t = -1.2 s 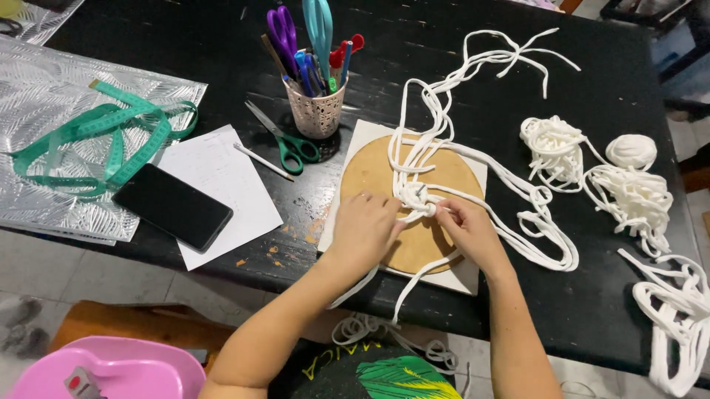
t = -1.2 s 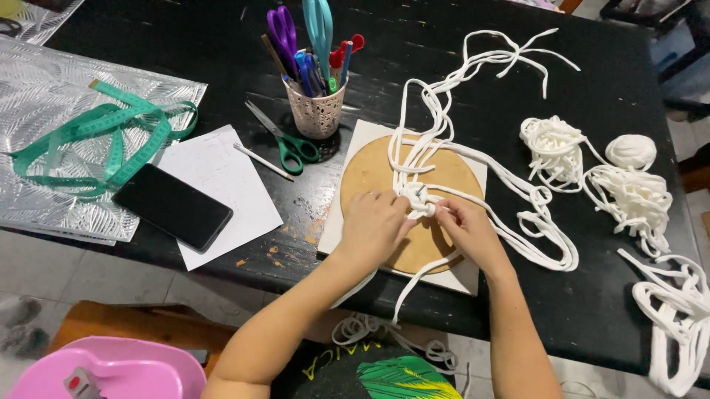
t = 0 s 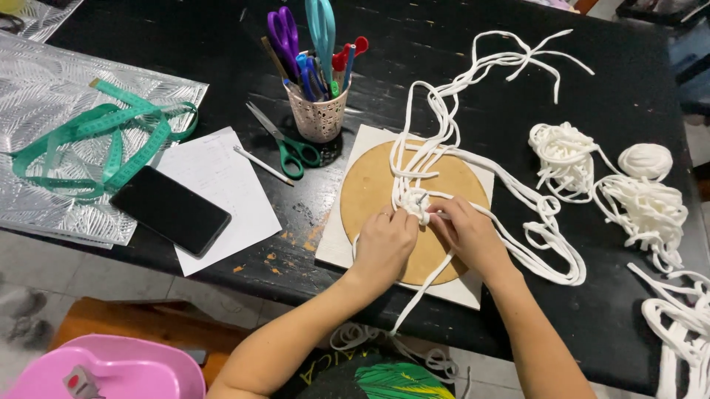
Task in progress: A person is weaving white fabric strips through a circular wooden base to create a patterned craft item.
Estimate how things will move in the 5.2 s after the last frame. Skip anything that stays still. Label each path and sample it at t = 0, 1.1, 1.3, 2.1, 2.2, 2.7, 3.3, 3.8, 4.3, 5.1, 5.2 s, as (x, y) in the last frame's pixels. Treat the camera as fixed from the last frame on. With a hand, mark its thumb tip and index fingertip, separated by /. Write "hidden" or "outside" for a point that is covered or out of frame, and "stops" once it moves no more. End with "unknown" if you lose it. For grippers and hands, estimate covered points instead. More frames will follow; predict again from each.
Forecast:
left hand: (406, 225)/(406, 229) (361, 298)/(374, 286) (424, 229)/(434, 217) (429, 218)/(427, 219) (429, 217)/(428, 217) (432, 216)/(427, 225) (430, 220)/(428, 220) (437, 235)/(432, 233) (440, 241)/(437, 231) (410, 393)/(426, 326) (400, 398)/(416, 323)

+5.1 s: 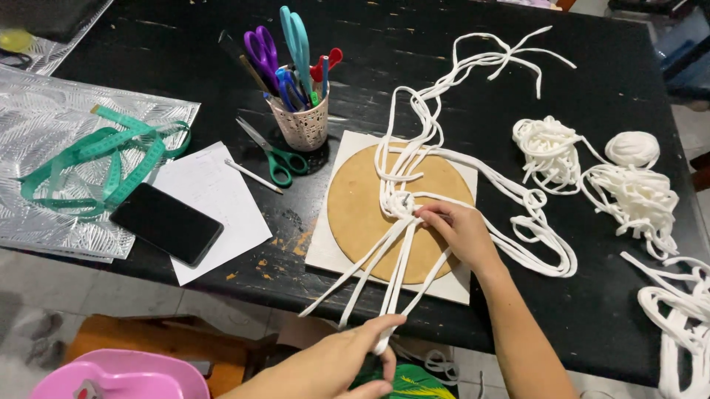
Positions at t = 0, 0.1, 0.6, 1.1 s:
left hand: (390, 383)/(406, 317) (376, 385)/(395, 315) (358, 334)/(364, 303) (406, 253)/(394, 242)

